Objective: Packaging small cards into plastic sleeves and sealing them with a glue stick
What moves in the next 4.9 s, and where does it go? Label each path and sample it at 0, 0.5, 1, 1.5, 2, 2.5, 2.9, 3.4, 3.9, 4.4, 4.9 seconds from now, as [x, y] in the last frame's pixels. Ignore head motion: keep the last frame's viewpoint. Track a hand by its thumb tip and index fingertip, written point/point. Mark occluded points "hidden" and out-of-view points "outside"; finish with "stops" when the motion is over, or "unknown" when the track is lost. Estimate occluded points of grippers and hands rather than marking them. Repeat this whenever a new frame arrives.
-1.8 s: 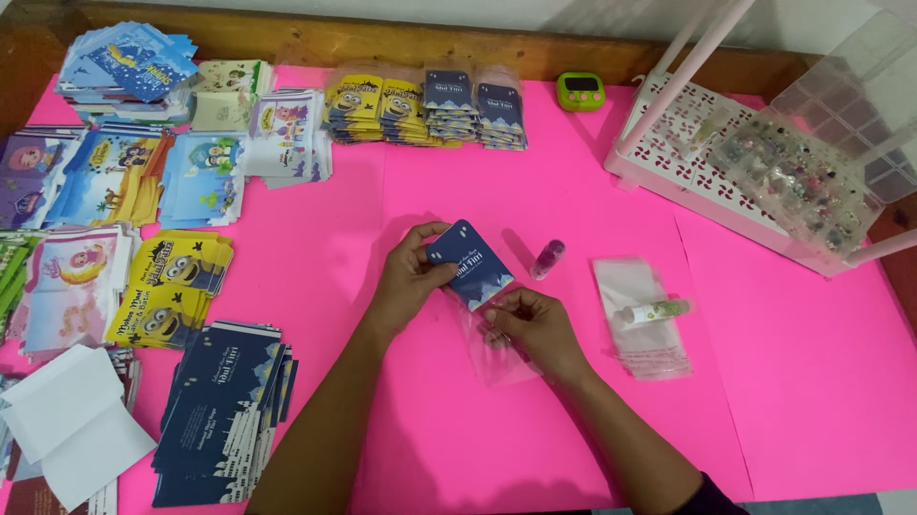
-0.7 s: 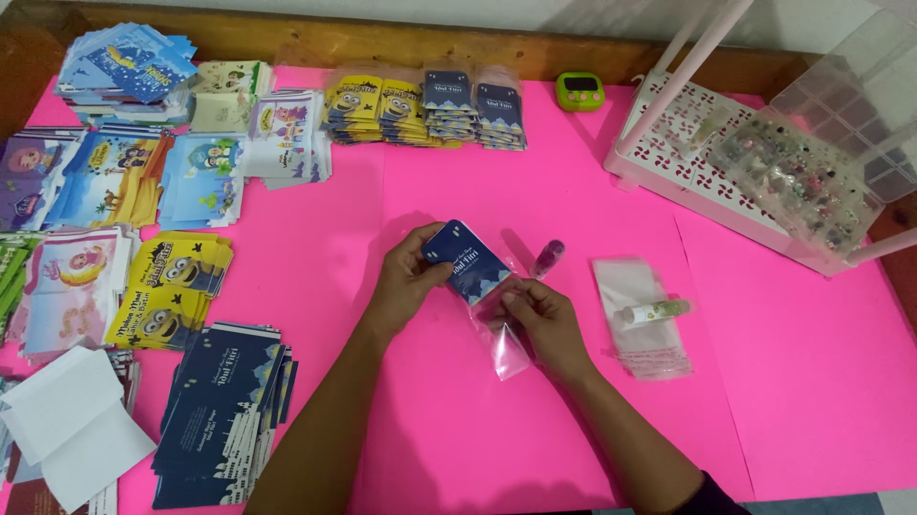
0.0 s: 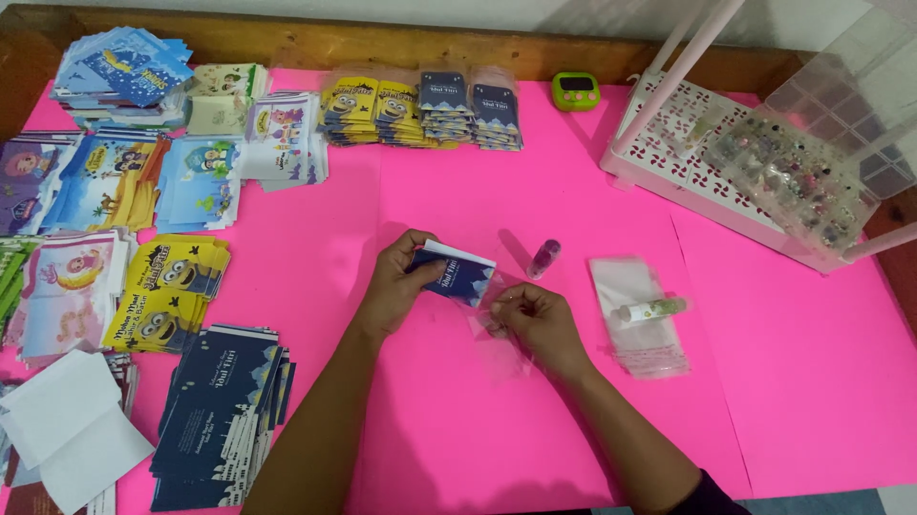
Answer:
small navy Idul Fitri envelope: [453, 273] [455, 288] [459, 295] [458, 299] [454, 299] [455, 304] [457, 312] [470, 281] [477, 287] [484, 293] [484, 300]
left hand: [446, 265]/[444, 246] [461, 278]/[456, 266] [465, 284]/[467, 276] [465, 289]/[466, 273] [461, 291]/[460, 271] [463, 296]/[466, 279] [466, 304]/[472, 289] [456, 273]/[452, 235] [456, 274]/[470, 244] [456, 264]/[464, 248] [460, 276]/[471, 263]
right hand: [490, 308]/[491, 304] [488, 309]/[491, 304] [489, 308]/[492, 301] [491, 311]/[488, 302] [491, 315]/[489, 303] [498, 312]/[495, 300] [496, 313]/[493, 306] [502, 298]/[500, 293] [499, 299]/[501, 292] [493, 314]/[487, 291] [490, 315]/[487, 281]

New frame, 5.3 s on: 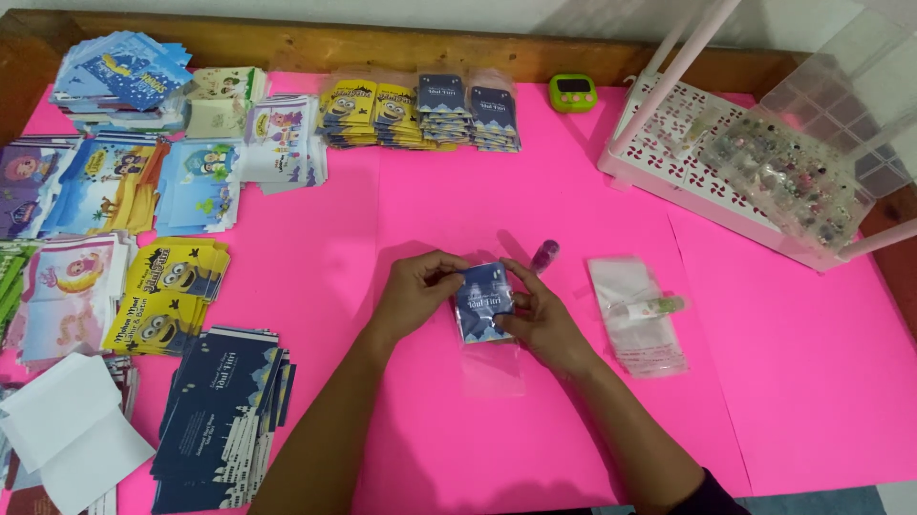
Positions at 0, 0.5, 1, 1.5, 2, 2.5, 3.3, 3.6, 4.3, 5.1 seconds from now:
small navy Idul Fitri envelope: [484, 303] [487, 317] [488, 314] [484, 312] [482, 329] [481, 313] [480, 312] [482, 316] [475, 299] [477, 291]
clear plastic sleeve: [489, 332] [490, 331] [490, 321] [485, 319] [482, 319] [481, 303] [479, 300] [481, 306] [474, 286] [480, 277]
left hand: [462, 283]/[471, 266] [472, 296]/[476, 274] [470, 287]/[472, 272] [473, 290]/[478, 272] [476, 299]/[477, 287] [471, 284]/[474, 272] [473, 285]/[475, 271] [474, 291]/[477, 277] [455, 265]/[445, 232] [457, 273]/[458, 264]
right hand: [493, 323]/[499, 258] [495, 321]/[501, 275] [489, 331]/[497, 271] [487, 331]/[491, 275] [483, 332]/[491, 274] [478, 330]/[481, 281] [480, 325]/[478, 284] [480, 329]/[475, 292] [484, 321]/[481, 306] [487, 321]/[490, 310]

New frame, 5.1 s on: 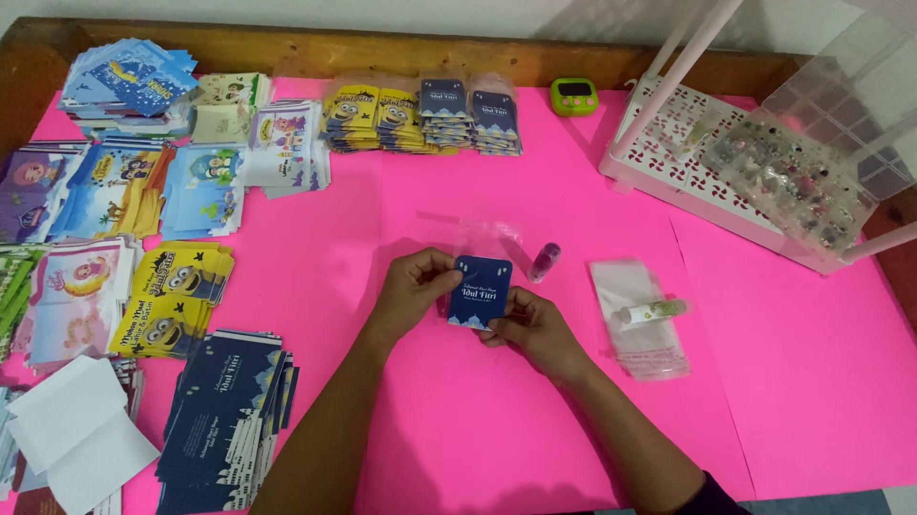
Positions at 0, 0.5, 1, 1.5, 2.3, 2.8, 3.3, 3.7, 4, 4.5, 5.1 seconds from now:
small navy Idul Fitri envelope: [479, 293] [477, 299] [487, 277] [488, 268] [480, 274] [563, 91] [502, 116] stops
clear plastic sleeve: [481, 279] [479, 285] [491, 261] [492, 252] [482, 263] [568, 79] [500, 109] stops
left hand: [459, 276]/[460, 266] [457, 273]/[459, 271] [464, 279]/[461, 271] [469, 280]/[464, 279] [433, 251]/[455, 254] [422, 245]/[447, 249] [424, 245]/[449, 251] [424, 245]/[449, 251] [423, 245]/[449, 250] [446, 262]/[455, 251] [452, 266]/[457, 259]
right hand: [488, 324]/[491, 312] [486, 315]/[486, 313] [493, 304]/[495, 298] [493, 300]/[496, 296] [499, 304]/[503, 298] [572, 141]/[591, 123] [525, 137]/[531, 124] [519, 144]/[518, 115] [538, 144]/[537, 107] [357, 270]/[350, 257] [280, 347]/[275, 322]

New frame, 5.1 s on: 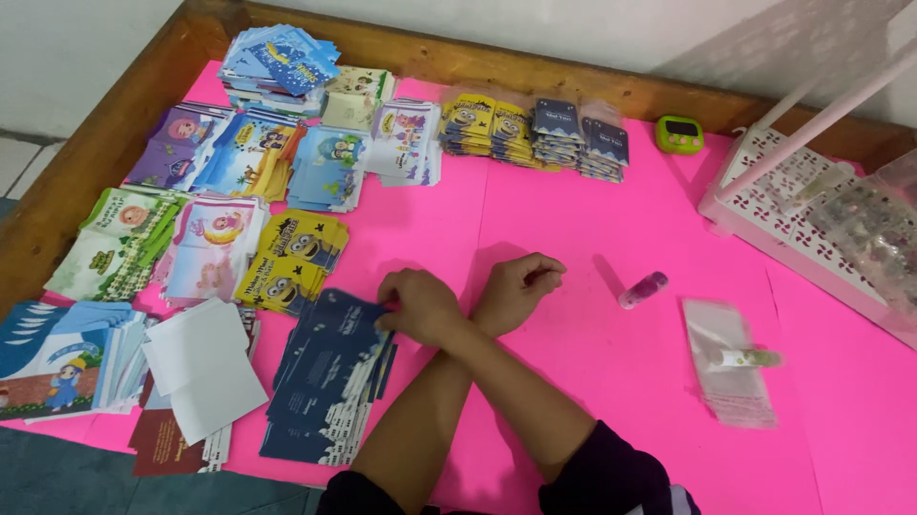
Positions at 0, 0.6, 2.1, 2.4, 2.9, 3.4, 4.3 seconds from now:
navy envelope blank with white inside: [328, 369] [490, 270] [556, 296] stops
purple glue stick: [642, 290] [642, 290] [653, 286] [620, 284] [617, 294] [608, 290] [601, 302]
left hand: [558, 277]/[563, 271] [548, 263]/[555, 253] [566, 315]/[583, 274] [569, 326]/[585, 273] [571, 327]/[585, 272] [570, 328]/[587, 271] [552, 311]/[581, 250]
right hand: [381, 324]/[380, 300] [522, 281]/[531, 267] [635, 302]/[674, 268] [622, 300]/[630, 285] [609, 306]/[635, 265] [597, 304]/[627, 279] [590, 318]/[607, 291]

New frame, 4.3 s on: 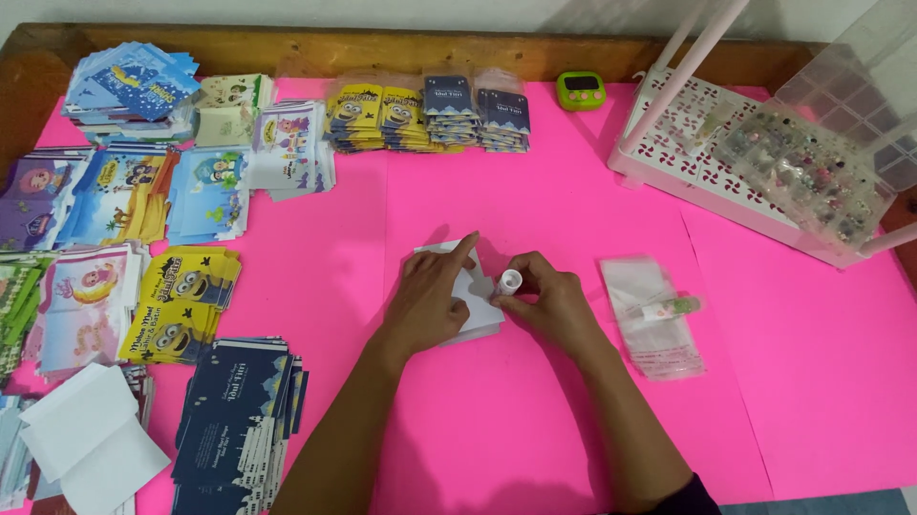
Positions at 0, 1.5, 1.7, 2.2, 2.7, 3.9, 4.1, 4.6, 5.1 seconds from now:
purple glue stick: [504, 286] [459, 329] [455, 332] [468, 326] [485, 321] [540, 311] [540, 307] [553, 267] [549, 266]
left hand: [459, 304]/[475, 236] [428, 285]/[441, 212] [429, 287]/[441, 213] [433, 286]/[442, 213] [433, 285]/[445, 215] [434, 288]/[446, 217] [436, 287]/[446, 218] [466, 300]/[478, 255] [488, 352]/[498, 266]
right hand: [496, 305]/[508, 274] [449, 352]/[460, 321] [446, 351]/[453, 320] [462, 348]/[468, 317] [479, 344]/[485, 310] [544, 331]/[541, 296] [537, 327]/[530, 305] [544, 281]/[564, 248] [566, 278]/[585, 248]

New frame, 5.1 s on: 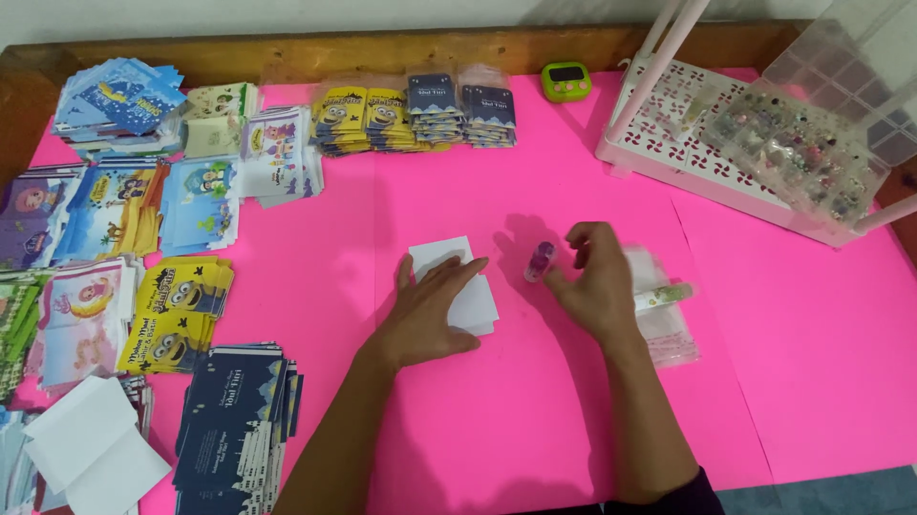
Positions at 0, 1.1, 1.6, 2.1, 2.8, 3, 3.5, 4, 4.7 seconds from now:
left hand: [479, 348]/[486, 262] [465, 307]/[484, 273] [466, 310]/[477, 307] [463, 309]/[471, 309] [462, 310]/[471, 308] [462, 310]/[471, 306] [458, 308]/[480, 287] [459, 307]/[479, 297] [463, 307]/[477, 300]
right hand: [555, 271]/[572, 240] [499, 305]/[488, 293] [501, 306]/[493, 298] [495, 306]/[489, 286] [496, 301]/[486, 278] [503, 302]/[492, 271] [493, 306]/[492, 290] [492, 315]/[490, 302] [494, 308]/[488, 292]

